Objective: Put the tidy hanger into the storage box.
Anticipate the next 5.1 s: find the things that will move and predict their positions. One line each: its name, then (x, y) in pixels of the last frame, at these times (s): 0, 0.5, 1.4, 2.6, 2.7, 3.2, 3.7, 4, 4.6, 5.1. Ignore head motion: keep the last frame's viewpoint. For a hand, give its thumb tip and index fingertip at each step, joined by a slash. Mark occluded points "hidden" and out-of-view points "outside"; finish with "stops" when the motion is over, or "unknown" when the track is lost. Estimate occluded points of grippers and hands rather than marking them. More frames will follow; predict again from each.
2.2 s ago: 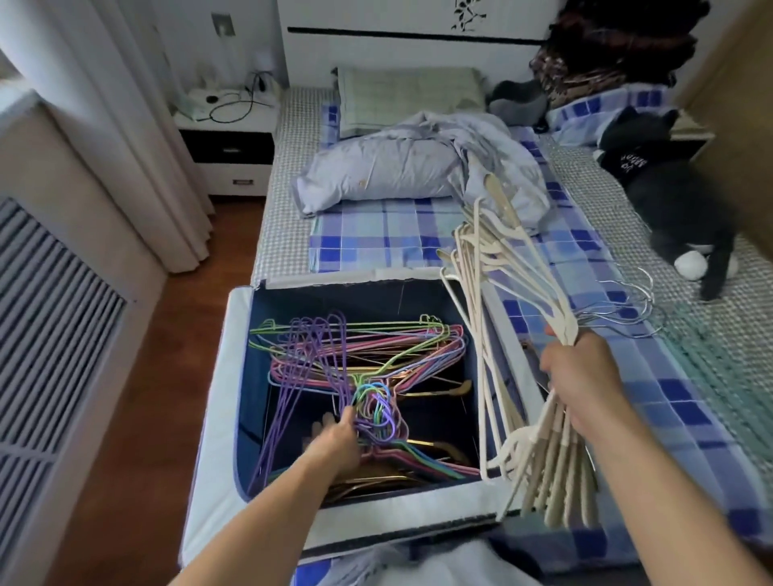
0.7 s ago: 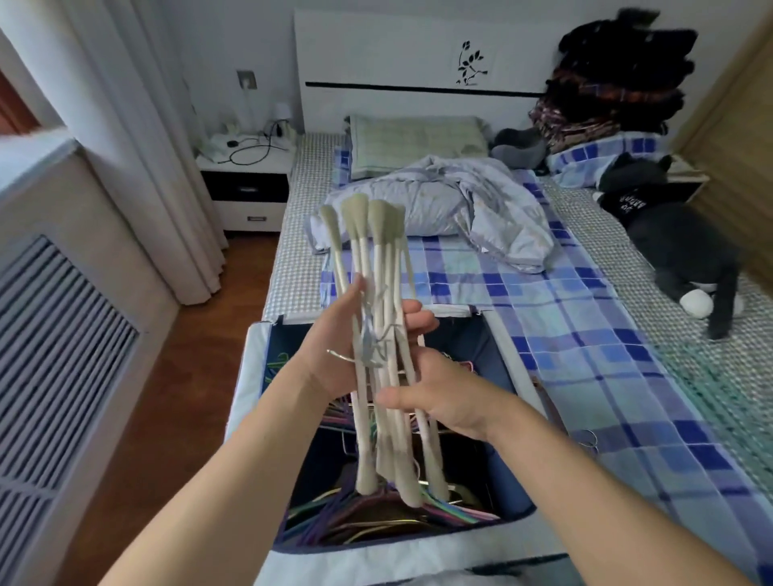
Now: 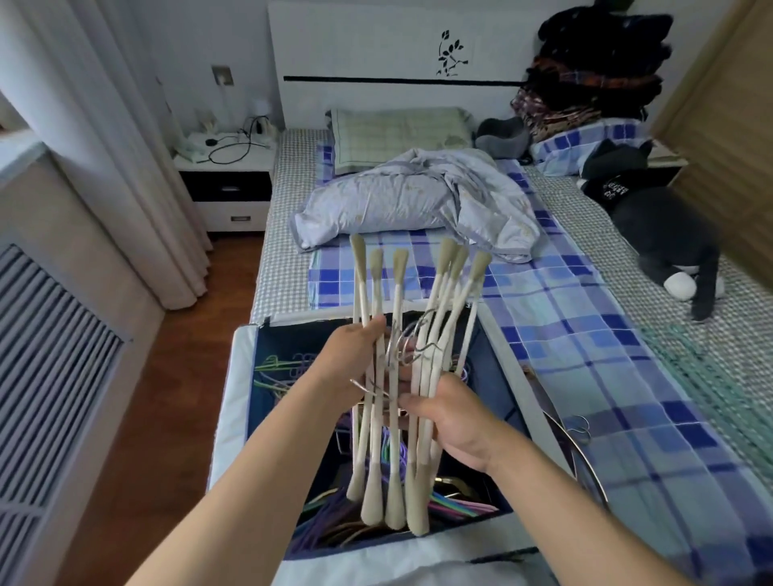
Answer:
bunch of white hangers: (405, 381) (409, 388) (416, 384) (449, 345) (478, 348) (451, 389) (451, 400) (396, 418) (432, 426) (448, 433)
left hand: (385, 321)/(398, 338) (390, 320)/(420, 335) (388, 326)/(398, 346) (374, 385)/(356, 330) (364, 346)/(331, 273) (378, 389)/(406, 335) (380, 397)/(394, 376) (360, 424)/(369, 425) (421, 444)/(412, 441) (336, 495)/(328, 452)
right hand: (397, 399)/(378, 373) (385, 424)/(376, 404) (396, 411)/(386, 401) (419, 344)/(414, 328) (460, 357)/(444, 340) (484, 415)/(459, 417) (460, 358)/(458, 352) (436, 376)/(449, 393) (447, 425)/(454, 416) (463, 419)/(476, 387)

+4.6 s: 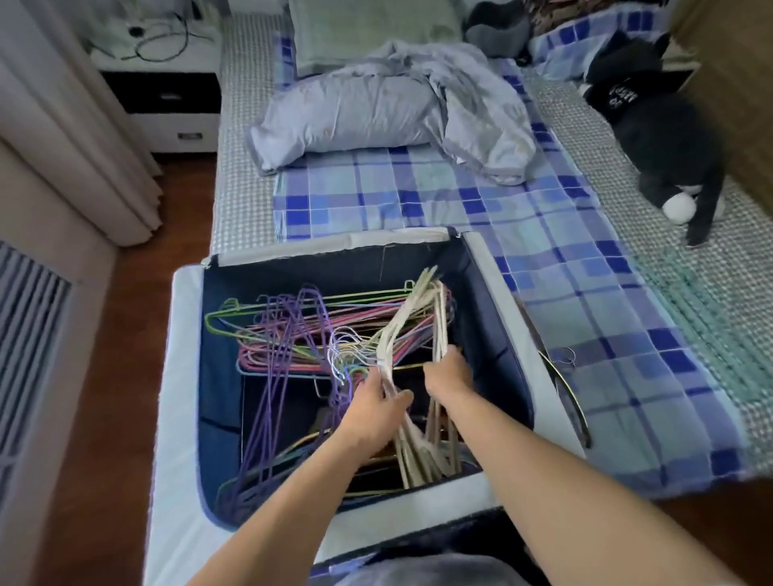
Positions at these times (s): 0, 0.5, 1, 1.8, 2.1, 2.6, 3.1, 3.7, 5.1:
bunch of white hangers: (417, 369) (434, 376) (443, 373) stops
purple wire hanger: (287, 381) (287, 381) (287, 381) (332, 382) (334, 363) (347, 367) (331, 369) (304, 373) (304, 373)
gold metal clip hanger: (563, 384) (563, 384) (563, 384) (563, 384) (563, 384) (563, 384) (563, 384) (563, 384) (426, 301)
gold metal clip hanger: (537, 344) (537, 344) (537, 344) (537, 344) (537, 344) (537, 344) (537, 344) (537, 344) (322, 333)
left hand: (405, 392)/(395, 389) (313, 447)/(302, 402) (309, 471)/(311, 463) (326, 462)/(329, 448) (331, 402)/(335, 403) (358, 348)/(368, 349) (286, 411)/(296, 395) (439, 372)/(459, 359) (355, 394)/(369, 420)
right hand: (433, 367)/(441, 357) (452, 363)/(466, 328) (495, 356)/(477, 348) (369, 398)/(360, 391) (375, 396)/(359, 389) (365, 405)/(350, 387) (364, 419)/(352, 411) (549, 324)/(535, 319) (511, 319)/(523, 332)

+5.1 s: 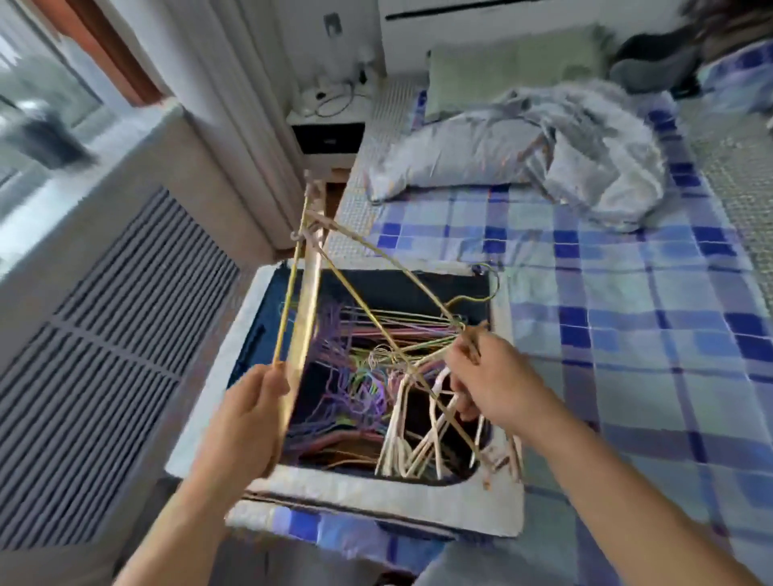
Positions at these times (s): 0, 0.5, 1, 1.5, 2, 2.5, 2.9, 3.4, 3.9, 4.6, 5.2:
gold metal clip hanger: (405, 320) (373, 324) (374, 342) stops
gold metal clip hanger: (300, 320) (275, 300) (369, 411) hidden hidden hidden hidden (328, 441) stops
green multi-slot hanger: outside outside outside outside outside outside outside (555, 363) (326, 365) (347, 434) (357, 437)
green multi-slot hanger: outside outside outside outside outside outside outside (652, 356) (523, 266) (395, 296) (388, 334)
left hand: (282, 359)/(295, 384) (207, 386)/(226, 394) (303, 427)/(308, 423) (479, 409)/(471, 428) (772, 532)/outside outside outside (620, 375)/(622, 364) (296, 366)/(313, 349) (327, 420)/(338, 373) (290, 345)/(284, 344)
right hand: (446, 346)/(451, 360) (398, 346)/(401, 331) (526, 393)/(510, 375) (690, 511)/(673, 488) outside outside outside (664, 399)/(663, 396) (493, 340)/(532, 284) (380, 344)/(387, 303) (384, 321)/(397, 315)

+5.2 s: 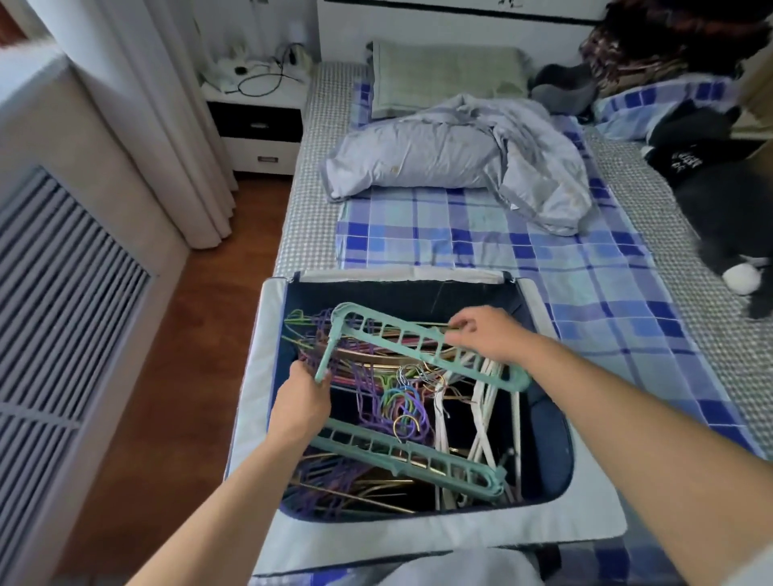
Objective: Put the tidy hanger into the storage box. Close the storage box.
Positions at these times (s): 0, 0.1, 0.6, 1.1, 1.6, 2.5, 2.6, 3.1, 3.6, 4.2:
green multi-slot hanger: (423, 347) (407, 340) (418, 331) (418, 331) hidden hidden hidden hidden hidden hidden
fabric storage box with zip lid: (417, 417) (417, 417) (417, 417) (417, 417) (410, 409) (422, 425) (421, 419) (401, 417) (405, 408) (405, 417)
left hand: (326, 374)/(312, 373) (320, 413)/(302, 360) (366, 420)/(366, 410) (352, 386)/(363, 384) (320, 441)/(352, 437) (340, 527)/(348, 516) (336, 523)/(344, 515) (207, 470)/(210, 491) (238, 432)/(223, 451) (232, 432)/(215, 461)
right hand: (444, 338)/(447, 329) (466, 328)/(470, 317) (505, 286)/(501, 281) (474, 235)/(476, 235) (556, 362)/(548, 376) (578, 390)/(566, 394) (599, 483)/(600, 495) (428, 444)/(443, 465) (287, 278)/(301, 275) (272, 387)/(274, 393)

